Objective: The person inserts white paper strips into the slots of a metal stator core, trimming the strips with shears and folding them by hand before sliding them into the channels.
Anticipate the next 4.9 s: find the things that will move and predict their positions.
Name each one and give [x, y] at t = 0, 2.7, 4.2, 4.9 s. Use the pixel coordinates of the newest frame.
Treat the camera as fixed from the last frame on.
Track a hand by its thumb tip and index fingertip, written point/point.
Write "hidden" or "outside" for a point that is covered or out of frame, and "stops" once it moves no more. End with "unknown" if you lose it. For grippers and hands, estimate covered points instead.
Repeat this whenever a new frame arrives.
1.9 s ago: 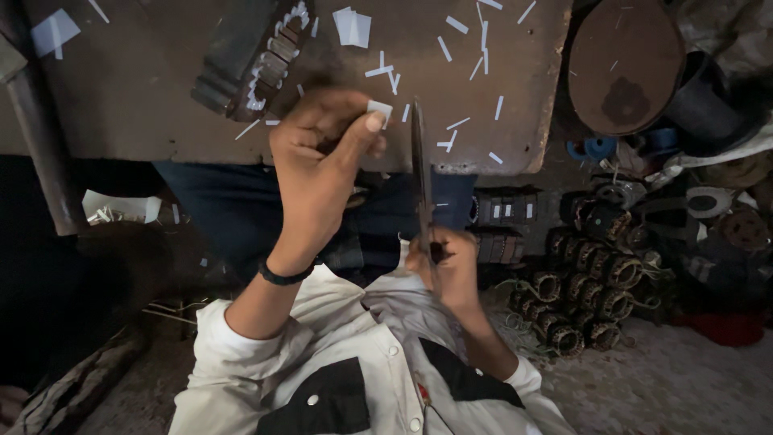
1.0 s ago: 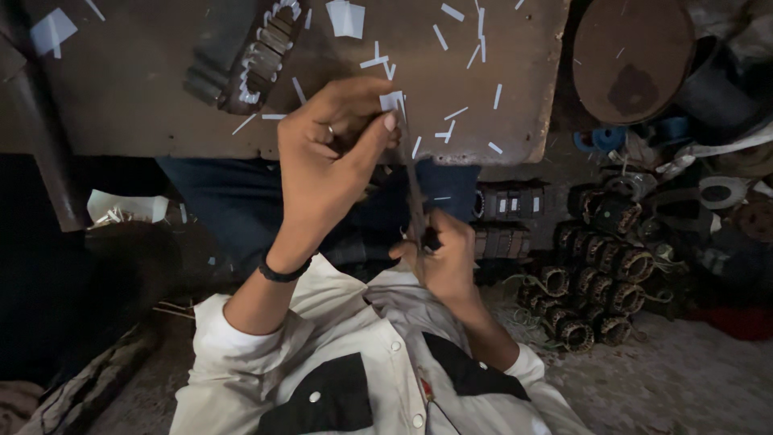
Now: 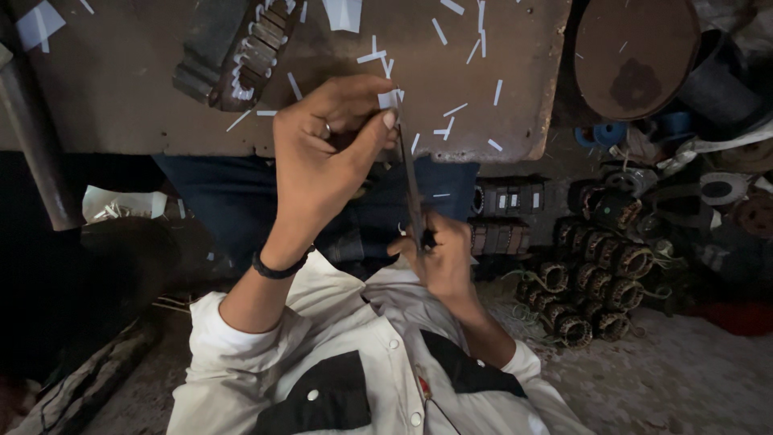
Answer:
large metal shears: [412, 193] [511, 159] [392, 193] [396, 189]
white paper piece: hidden outside [348, 98] [351, 111]
left hand: [390, 116]/[388, 84] outside [343, 107]/[349, 84] [359, 118]/[367, 88]
right hand: [402, 238]/[412, 239] [453, 215]/[456, 220] [380, 282]/[388, 260] [374, 259]/[391, 257]

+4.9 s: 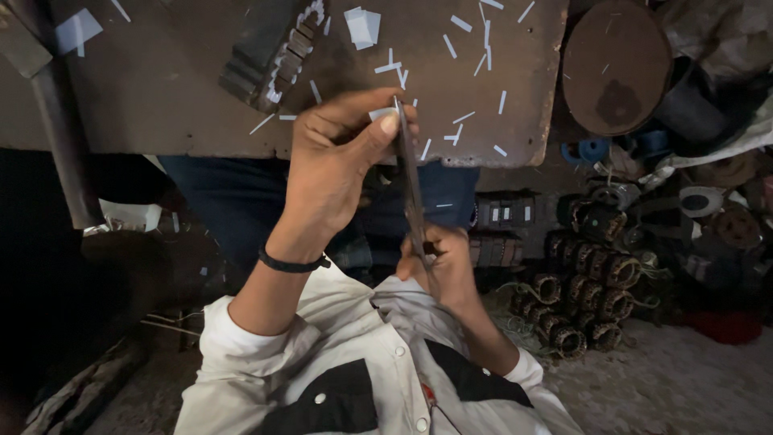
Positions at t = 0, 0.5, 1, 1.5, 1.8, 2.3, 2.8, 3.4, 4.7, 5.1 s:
large metal shears: [412, 193] [413, 196] [412, 187] [410, 190] [413, 190] [416, 190] [421, 186] [417, 182] [423, 183] [500, 55]
white paper piece: [383, 115] [376, 109] [382, 86] [385, 88] [386, 102] [388, 102] [400, 86] [397, 90] [399, 97] [405, 130]
left hand: [391, 121]/[397, 94] [366, 93]/[364, 96] [368, 88]/[379, 66] [381, 92]/[386, 66] [392, 109]/[399, 82] [382, 94]/[377, 75] [401, 98]/[397, 66] [401, 104]/[397, 71] [404, 107]/[399, 77] [401, 131]/[398, 117]
right hand: [391, 261]/[407, 259] [395, 263]/[410, 257] [399, 269]/[404, 249] [390, 264]/[401, 249] [396, 257]/[410, 248] [402, 252]/[411, 253] [398, 240]/[419, 234] [395, 239]/[419, 234] [410, 233]/[420, 237] [503, 120]/[523, 98]

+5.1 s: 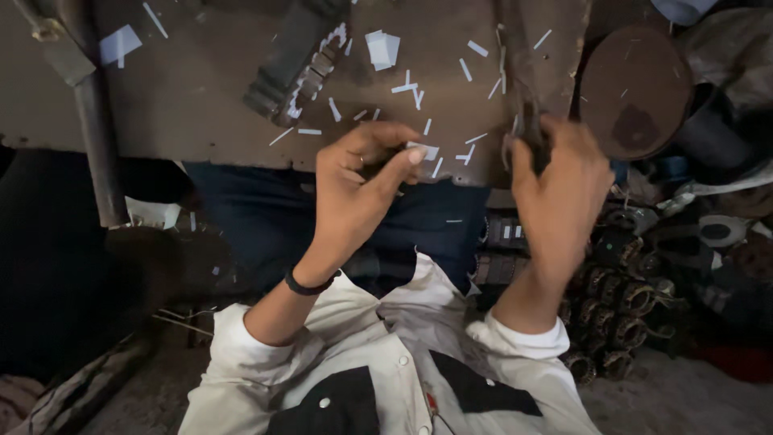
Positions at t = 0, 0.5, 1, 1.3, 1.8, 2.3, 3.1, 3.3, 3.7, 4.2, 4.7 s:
large metal shears: [521, 85] [548, 99] stops
metal stator core: [297, 63] [297, 63] [297, 63] [297, 63] [297, 63] [348, 79] [311, 110] [305, 119] [308, 120] [308, 123] [304, 128]
white paper piece: [423, 151] [438, 193] [426, 213] [411, 223] [404, 215] [367, 161] [330, 135] [335, 148] [337, 147] [333, 145] [322, 149]
left hand: [419, 152]/[416, 138] [428, 196]/[428, 187] [415, 218]/[413, 206] [403, 227]/[404, 226] [396, 224]/[400, 218] [393, 38]/[390, 31] [305, 169]/[289, 85] [303, 189]/[248, 76] [304, 200]/[258, 83] [300, 197]/[259, 86] [293, 201]/[274, 90]
right hand: [520, 145]/[541, 126] [446, 189]/[456, 181] [443, 207]/[441, 203] [431, 216]/[420, 212] [431, 213]/[418, 206] [381, 166]/[385, 154] [334, 142]/[341, 130] [335, 161]/[341, 134] [347, 154]/[348, 137] [340, 155]/[349, 133] [329, 135]/[353, 115]

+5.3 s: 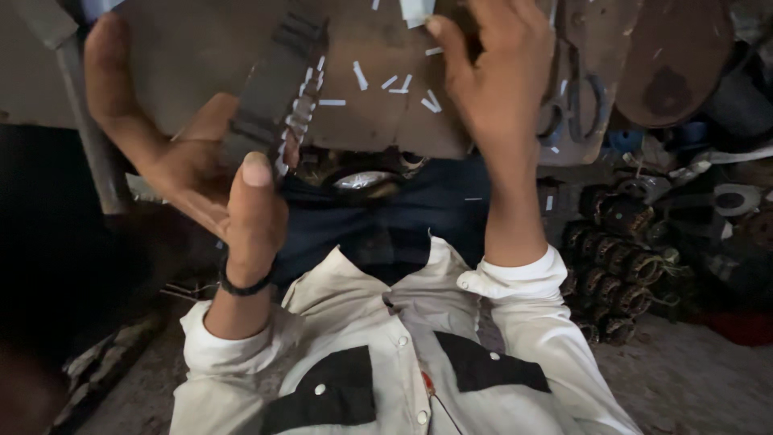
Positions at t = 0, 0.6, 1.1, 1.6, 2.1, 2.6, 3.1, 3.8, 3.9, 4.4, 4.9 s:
metal stator core: [278, 91] [312, 88] [314, 91] [314, 91] [314, 91] [314, 91] [322, 71] [346, 60] [350, 60] stops
white paper piece: hidden [420, 13] [418, 185] [415, 194] [388, 212] [397, 178] [364, 105] [356, 90] [369, 98] [364, 94] [361, 90]
left hand: [263, 166]/[260, 81] [277, 134]/[215, 64] [415, 194]/[405, 176] [404, 199]/[399, 189] [378, 217]/[385, 211] [287, 174]/[296, 166] [267, 115]/[269, 130] [294, 95]/[308, 93] [299, 98]/[313, 90] [311, 91]/[308, 101] [303, 104]/[310, 106]
right hand: [437, 25]/[456, 4] [393, 26]/[426, 8] [441, 170]/[443, 159] [441, 186]/[436, 180] [409, 207]/[396, 197] [415, 169]/[415, 165] [379, 107]/[385, 98] [364, 92]/[377, 80] [361, 115]/[382, 83] [370, 109]/[386, 92] [365, 65]/[403, 52]

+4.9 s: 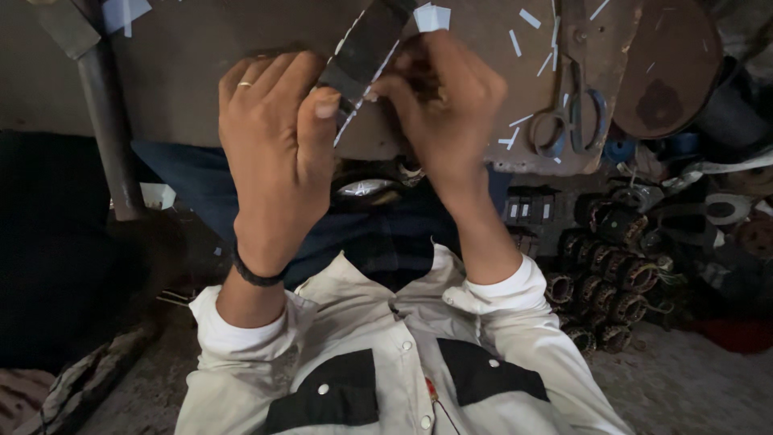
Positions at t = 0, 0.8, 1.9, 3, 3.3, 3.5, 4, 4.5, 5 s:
metal stator core: [364, 60] [332, 103] [320, 89] [320, 89] [320, 89] [320, 89] [320, 89] [329, 85] [360, 63]
white paper piece: hidden [442, 30] [478, 102] [428, 187] [419, 211] [404, 210] [413, 186] [377, 146] [376, 95]
left hand: [318, 102]/[318, 107] [263, 111]/[311, 139] [452, 173]/[435, 103] [414, 194]/[415, 175] [402, 214]/[410, 206] [394, 213]/[400, 210] [267, 184]/[264, 176] [290, 122]/[308, 115] [329, 76]/[308, 114]
right hand: [371, 69]/[408, 57] [451, 41]/[469, 6] [479, 100]/[488, 93] [448, 181]/[445, 181] [438, 201]/[430, 201] [424, 208]/[411, 198] [431, 181]/[430, 175] [393, 146]/[400, 143] [387, 103]/[396, 93]

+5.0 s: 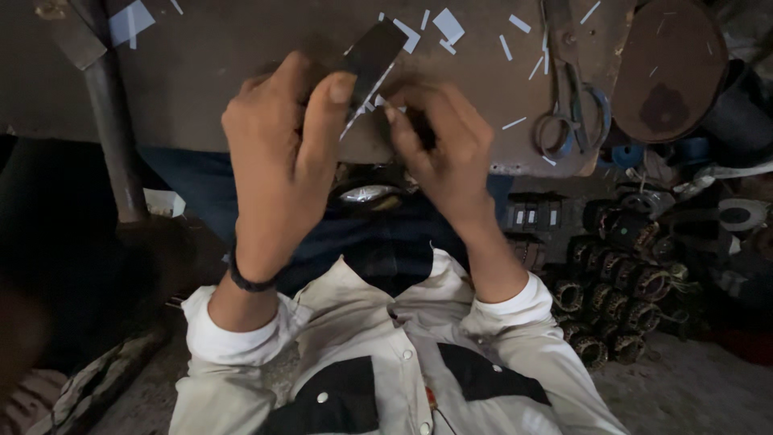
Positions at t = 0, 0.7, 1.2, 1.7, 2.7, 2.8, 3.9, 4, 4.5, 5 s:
metal stator core: [365, 70] [355, 93] [362, 92] [359, 91] [359, 94] [359, 93] [357, 92] [357, 90] [358, 91] [352, 98]
white paper piece: [380, 101] [378, 107] [374, 113] [367, 116] [370, 116] [369, 115] hidden hidden hidden hidden
left hand: [333, 83]/[314, 120] [309, 94]/[309, 142] [316, 108]/[316, 134] [307, 115]/[324, 52] [310, 120]/[320, 32] [312, 123]/[318, 38] [311, 121]/[323, 42] [310, 121]/[321, 42] [308, 125]/[300, 30] [305, 141]/[283, 39]
right hand: [392, 109]/[400, 99] [389, 114]/[400, 103] [378, 121]/[388, 110] [373, 123]/[384, 112] [372, 108]/[408, 91] [373, 106]/[408, 88] [389, 117]/[396, 98] [374, 112]/[407, 90] [367, 113]/[391, 97] [409, 92]/[415, 58]

